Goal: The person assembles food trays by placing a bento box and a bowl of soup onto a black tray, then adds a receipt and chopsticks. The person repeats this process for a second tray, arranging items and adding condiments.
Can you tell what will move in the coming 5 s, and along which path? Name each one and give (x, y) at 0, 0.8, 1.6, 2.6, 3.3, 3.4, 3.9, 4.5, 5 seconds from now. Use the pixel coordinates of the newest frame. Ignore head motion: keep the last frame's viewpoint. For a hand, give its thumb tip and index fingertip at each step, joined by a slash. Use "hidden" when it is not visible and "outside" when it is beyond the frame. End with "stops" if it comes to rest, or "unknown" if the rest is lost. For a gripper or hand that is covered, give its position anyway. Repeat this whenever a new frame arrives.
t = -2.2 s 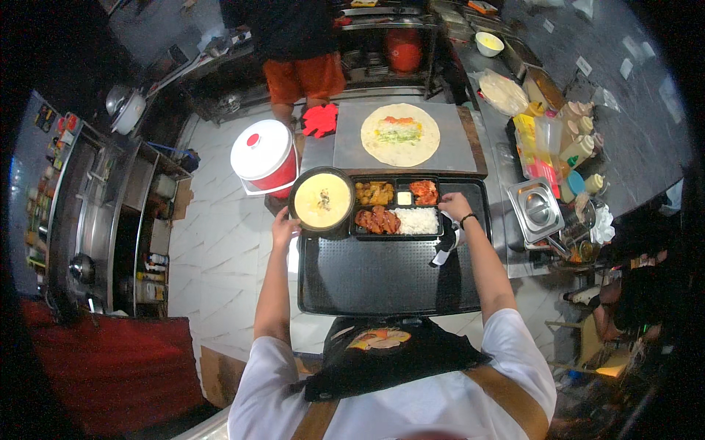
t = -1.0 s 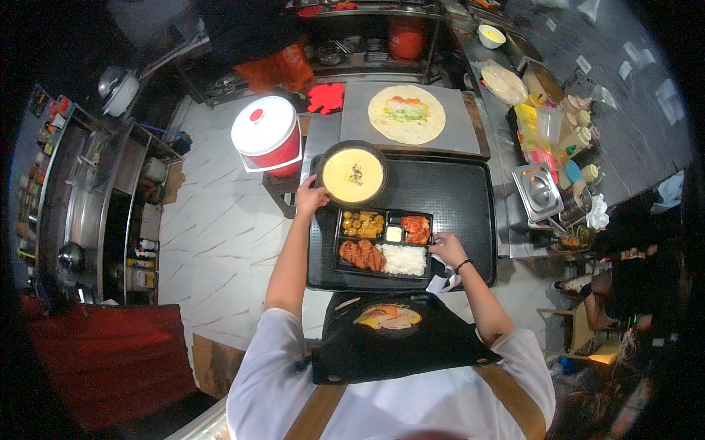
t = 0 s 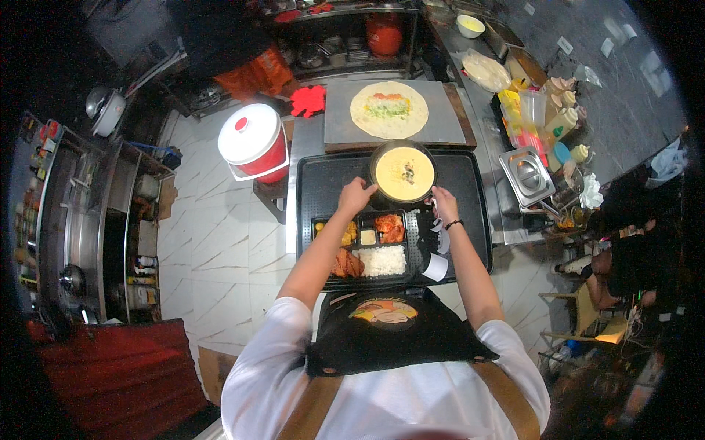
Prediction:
black bento box with food: (363, 246) (353, 229) (333, 213) (333, 198) (327, 199) stops
strip of white paper receipts: (438, 253) (427, 222) (424, 228) (406, 223) (426, 275) (417, 289) (433, 255) (461, 272) (504, 268)
left hand: (374, 191)/(365, 182) (330, 203)/(327, 200) (300, 204)/(297, 205) (300, 190)/(298, 190) (328, 240)/(324, 236) (357, 255)/(352, 245) (429, 281)/(422, 259) (434, 311)/(435, 285) (453, 332)/(460, 302)
right hand: (433, 187)/(431, 190) (436, 184)/(440, 182) (436, 185)/(442, 182) (413, 195)/(419, 196) (449, 229)/(446, 230) (444, 232)/(442, 231) (452, 222)/(455, 211) (498, 234)/(512, 206) (553, 201)/(569, 168)

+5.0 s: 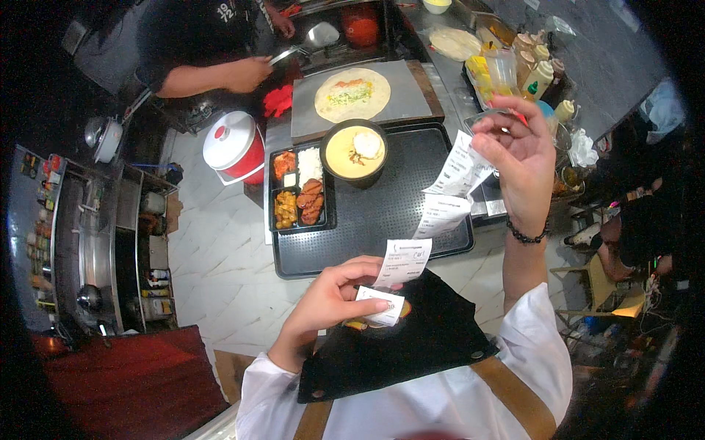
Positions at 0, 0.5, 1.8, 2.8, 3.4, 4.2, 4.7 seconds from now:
strip of white paper receipts: (427, 229) (431, 224) (237, 340) (216, 356) (223, 340) (412, 346) (505, 348)
left hand: (386, 307)/(395, 273) (386, 318)/(389, 281) (245, 364)/(240, 340) (233, 383)/(220, 349) (231, 373)/(219, 336) (337, 396)/(330, 347) (418, 416)/(415, 368)
right hand: (478, 141)/(497, 100) (470, 114)/(481, 81) (211, 311)/(206, 294) (176, 308)/(171, 291) (204, 282)/(201, 266) (530, 237)/(549, 219) (586, 252)/(598, 241)

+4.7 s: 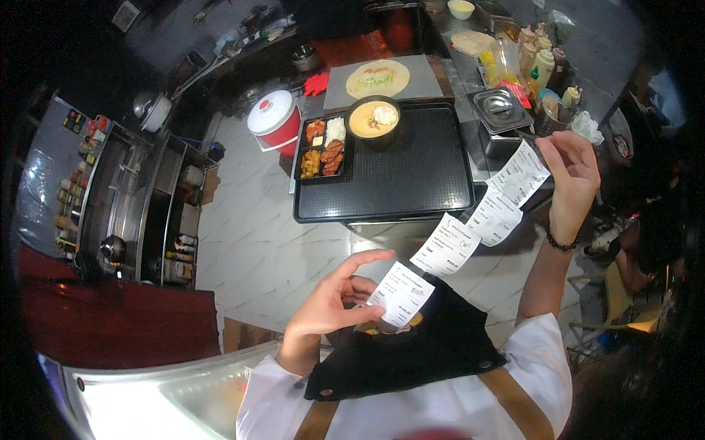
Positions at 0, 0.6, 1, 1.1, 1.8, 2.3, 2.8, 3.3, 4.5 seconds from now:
strip of white paper receipts: (470, 231) (522, 274) (511, 287) (502, 287) (390, 233) (320, 241) (309, 229) (311, 226) (310, 211)
left hand: (382, 316)/(383, 254) (414, 345)/(423, 283) (409, 358)/(420, 299) (403, 359)/(412, 300) (346, 292)/(345, 259) (308, 282)/(308, 278) (306, 273)/(306, 271) (305, 268)/(305, 263) (297, 197)/(296, 196)
right hand: (544, 144)/(555, 133) (586, 177)/(596, 169) (576, 178)/(584, 167) (568, 174)/(577, 163) (447, 161)/(452, 152) (344, 196)/(343, 188) (323, 191)/(320, 189) (325, 192)/(322, 189) (406, 161)/(413, 156)

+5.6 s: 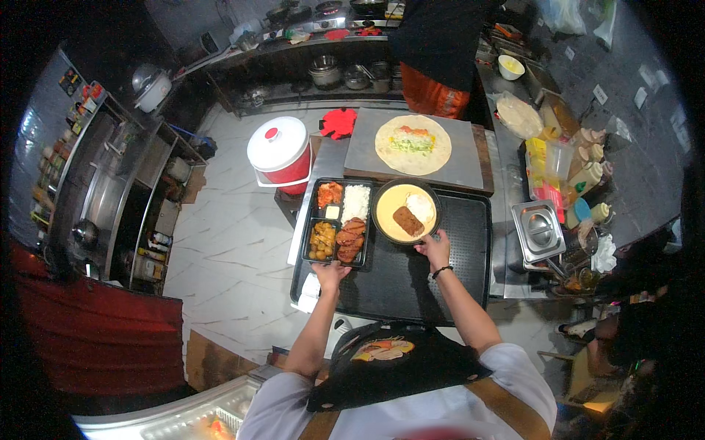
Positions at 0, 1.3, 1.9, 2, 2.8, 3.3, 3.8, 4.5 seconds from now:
black bowl of yellow soup: (405, 212) (407, 228) stops
napkin-wrapped cutlery: hidden hidden hidden hidden (604, 243) (626, 238) (574, 294) (500, 305)
left hand: (337, 261)/(326, 261) (349, 304)/(348, 293) (404, 308)/(397, 286) (422, 321)/(415, 298) (471, 310)/(466, 289) (502, 306)/(500, 284) (569, 296)/(567, 281) (506, 301)/(505, 295)
right hand: (424, 235)/(433, 229) (509, 306)/(517, 301) (601, 253)/(603, 248) (607, 249)/(611, 243) (611, 242)/(610, 237) (633, 240)/(634, 236) (581, 293)/(584, 278) (629, 242)/(631, 238)

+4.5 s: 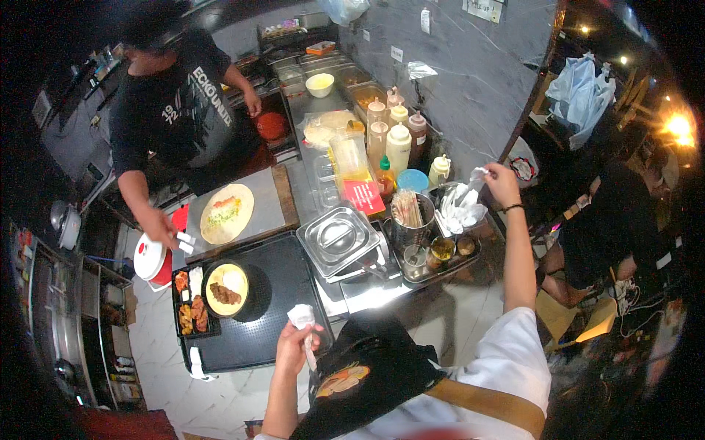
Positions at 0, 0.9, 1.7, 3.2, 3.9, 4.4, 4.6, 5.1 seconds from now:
napkin-wrapped cutlery: (304, 330) (297, 327) (274, 333) (278, 335) (241, 336) (237, 349) (234, 349) (227, 355)
wrapped wooden chopsticks: hidden hidden hidden (405, 222) (266, 323) (279, 345) (243, 331) (219, 342)
left hand: (309, 324)/(309, 318) (296, 324)/(297, 319) (274, 330)/(271, 324) (285, 326)/(290, 320) (255, 344)/(253, 327) (249, 350)/(252, 338) (246, 351)/(245, 340) (235, 363)/(234, 357)
right hand: (485, 177)/(488, 171) (480, 191)/(487, 183) (446, 208)/(446, 199) (424, 194)/(423, 182) (275, 297)/(280, 289) (283, 326)/(289, 317) (255, 335)/(259, 327) (230, 345)/(225, 333)

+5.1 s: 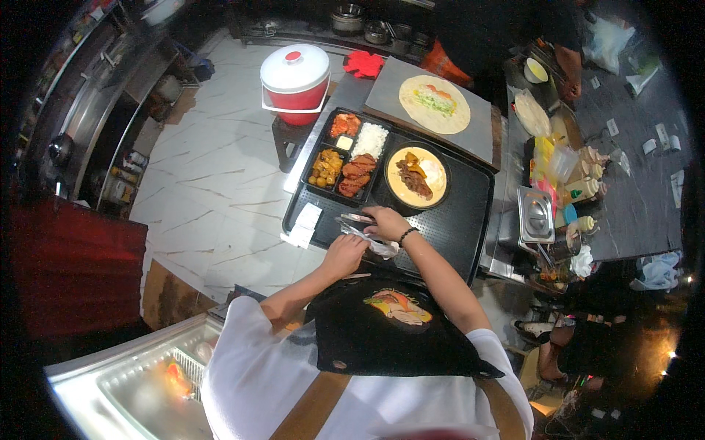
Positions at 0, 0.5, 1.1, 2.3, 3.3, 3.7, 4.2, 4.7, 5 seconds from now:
wrapped wooden chopsticks: (358, 219) (380, 222) (384, 227) (380, 225) (380, 225) (380, 225) (380, 225) hidden hidden
left hand: (360, 252)/(365, 245) (364, 245)/(379, 216) (363, 244)/(379, 220) (401, 260)/(421, 243) (475, 315)/(487, 297) (387, 333)/(386, 322) (374, 370)/(361, 365) (371, 361)/(357, 359) (366, 351)/(353, 349)
right hand: (367, 229)/(366, 212) (402, 237)/(398, 229) (405, 241)/(401, 232) (460, 295)/(466, 290) (492, 313)/(494, 309) (465, 312)/(465, 307) (414, 288)/(416, 285) (384, 223)/(388, 227) (386, 224)/(387, 227)

